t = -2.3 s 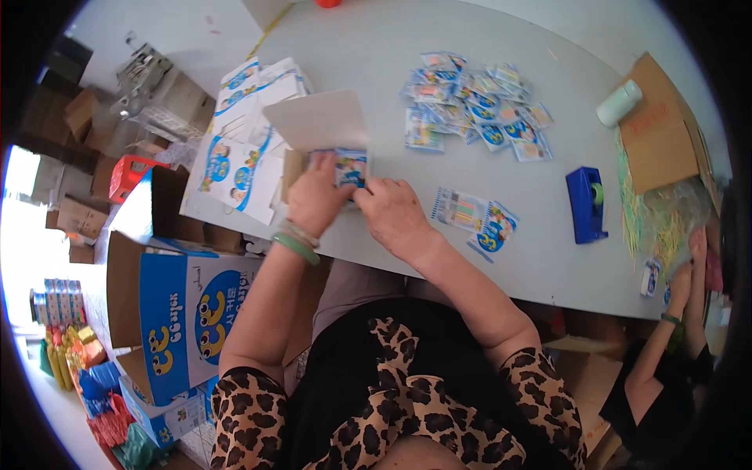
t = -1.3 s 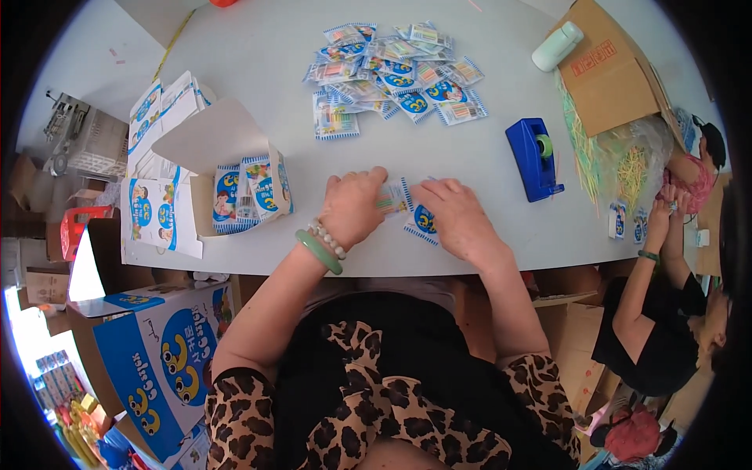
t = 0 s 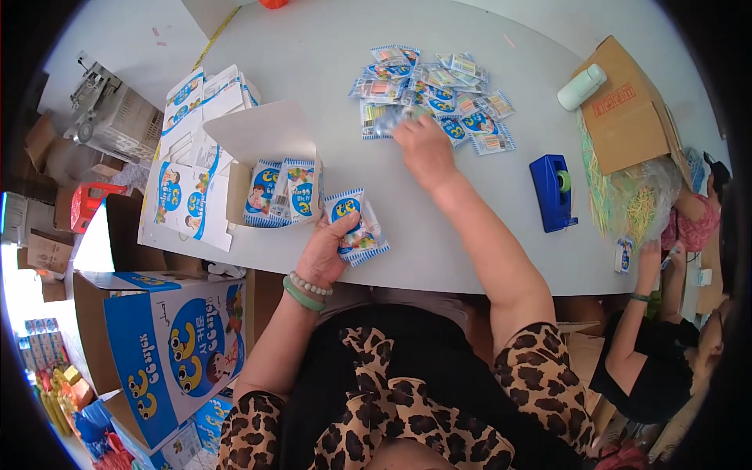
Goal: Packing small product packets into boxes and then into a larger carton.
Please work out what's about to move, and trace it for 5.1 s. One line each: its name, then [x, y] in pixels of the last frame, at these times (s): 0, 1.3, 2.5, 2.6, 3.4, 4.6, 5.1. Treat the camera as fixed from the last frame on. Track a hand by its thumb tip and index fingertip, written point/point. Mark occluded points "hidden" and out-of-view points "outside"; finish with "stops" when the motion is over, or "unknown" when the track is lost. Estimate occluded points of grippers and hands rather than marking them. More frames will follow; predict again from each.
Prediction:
stack of candy packets: [356, 227] [381, 228] [367, 232] [367, 233] [373, 239] [366, 239] [365, 230]
small bunch of candy packets: [402, 117] [435, 200] [411, 207] [411, 208] [400, 232] hidden hidden
left hand: [355, 213]/[355, 203] [378, 214]/[383, 205] [362, 215]/[369, 208] [362, 215]/[369, 208] [358, 219]/[374, 211] [367, 219]/[372, 216] [362, 207]/[368, 204]
right hand: [407, 146]/[398, 142] [445, 213]/[442, 194] [425, 199]/[442, 190] [425, 198]/[442, 188] [400, 224]/[400, 212] [464, 184]/[478, 179] [434, 205]/[440, 198]

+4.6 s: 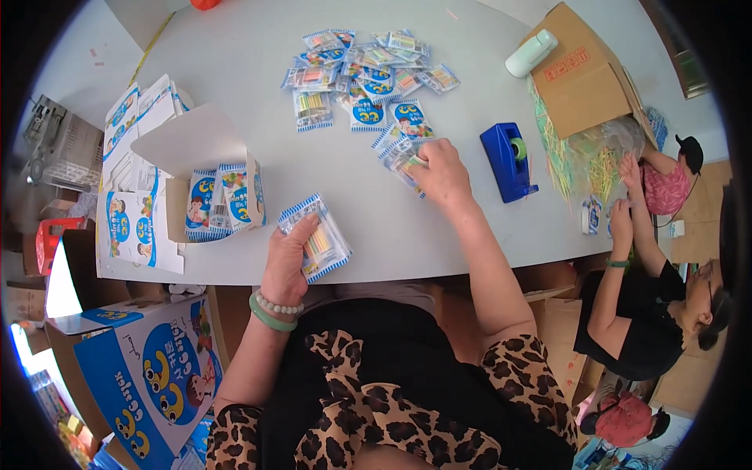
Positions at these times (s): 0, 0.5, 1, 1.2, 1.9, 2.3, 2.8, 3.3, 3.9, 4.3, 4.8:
stack of candy packets: [315, 237] [312, 229] [310, 221] [315, 218] [315, 235] stops
blue candy packet: [367, 113] [367, 113] [367, 113] [360, 110] [356, 163] stops
blue candy packet: hidden hidden hidden hidden [385, 184] [389, 186] [388, 182] [329, 218] [324, 245] stops
left hand: [312, 217]/[317, 213] [304, 206]/[311, 200] [309, 203]/[311, 196] [313, 205]/[317, 197] [317, 220]/[318, 211] [312, 226]/[314, 216] [318, 226]/[320, 216] [302, 218]/[313, 206] [309, 224]/[312, 213] stops
right hand: [411, 164]/[426, 158] [380, 192]/[385, 184] [324, 210]/[335, 197] [351, 117]/[363, 96] [390, 170]/[394, 137] [382, 138]/[389, 122] [397, 197]/[406, 173] [324, 241]/[335, 214] [419, 205]/[431, 200] [414, 130]/[421, 124] [314, 118]/[315, 111]

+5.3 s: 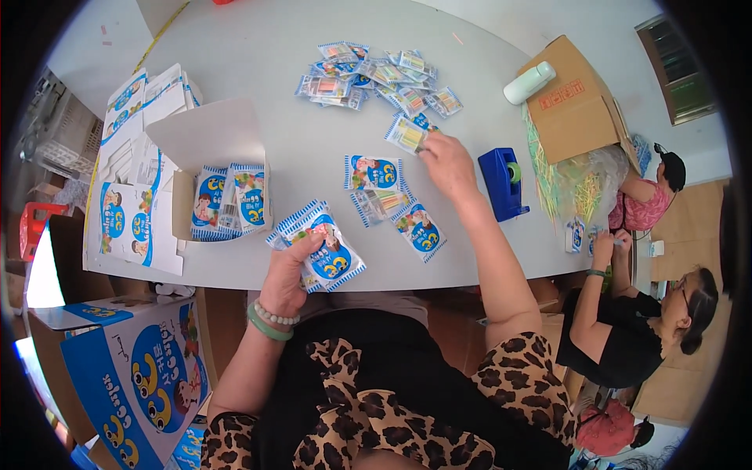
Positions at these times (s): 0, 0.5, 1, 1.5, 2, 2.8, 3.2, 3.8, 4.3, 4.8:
white and blue display box: [220, 186] [220, 186] [220, 186] [220, 186] [220, 186] [220, 186] [220, 186] [220, 186] [220, 186] [221, 170]
stack of candy packets: [318, 247] [317, 246] [317, 246] [322, 246] [319, 242] [324, 236] [322, 227] [205, 182] [236, 189] [233, 173]
clear-backed candy packet: [407, 134] [416, 138] [414, 229] [368, 169] [365, 167] [394, 183] [350, 236] hidden hidden hidden
blue candy packet: [418, 230] [418, 230] [418, 249] hidden hidden hidden hidden hidden hidden hidden
blue candy packet: [326, 254] [324, 253] [323, 253] [332, 252] [328, 248] [332, 239] hidden hidden hidden hidden
right hand: [426, 151]/[430, 144] [423, 152]/[428, 136] [428, 239]/[437, 222] [381, 175]/[383, 158] [380, 176]/[383, 160] [395, 198]/[395, 176] [341, 246]/[335, 205] [310, 185]/[301, 158] [314, 216]/[306, 200] [250, 218]/[231, 200]

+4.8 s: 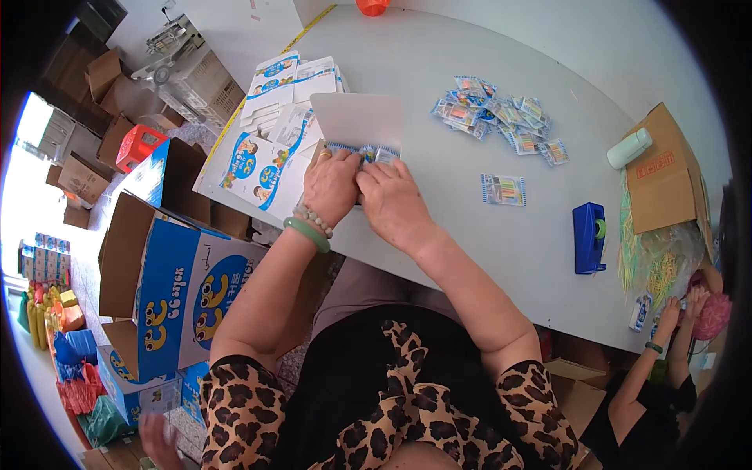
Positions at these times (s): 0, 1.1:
white and blue display box: [357, 153] [406, 201]
stack of candy packets: [367, 159] [405, 211]
left hand: [356, 171]/[355, 157] [398, 200]/[381, 168]
right hand: [371, 198]/[360, 178] [425, 210]/[433, 173]

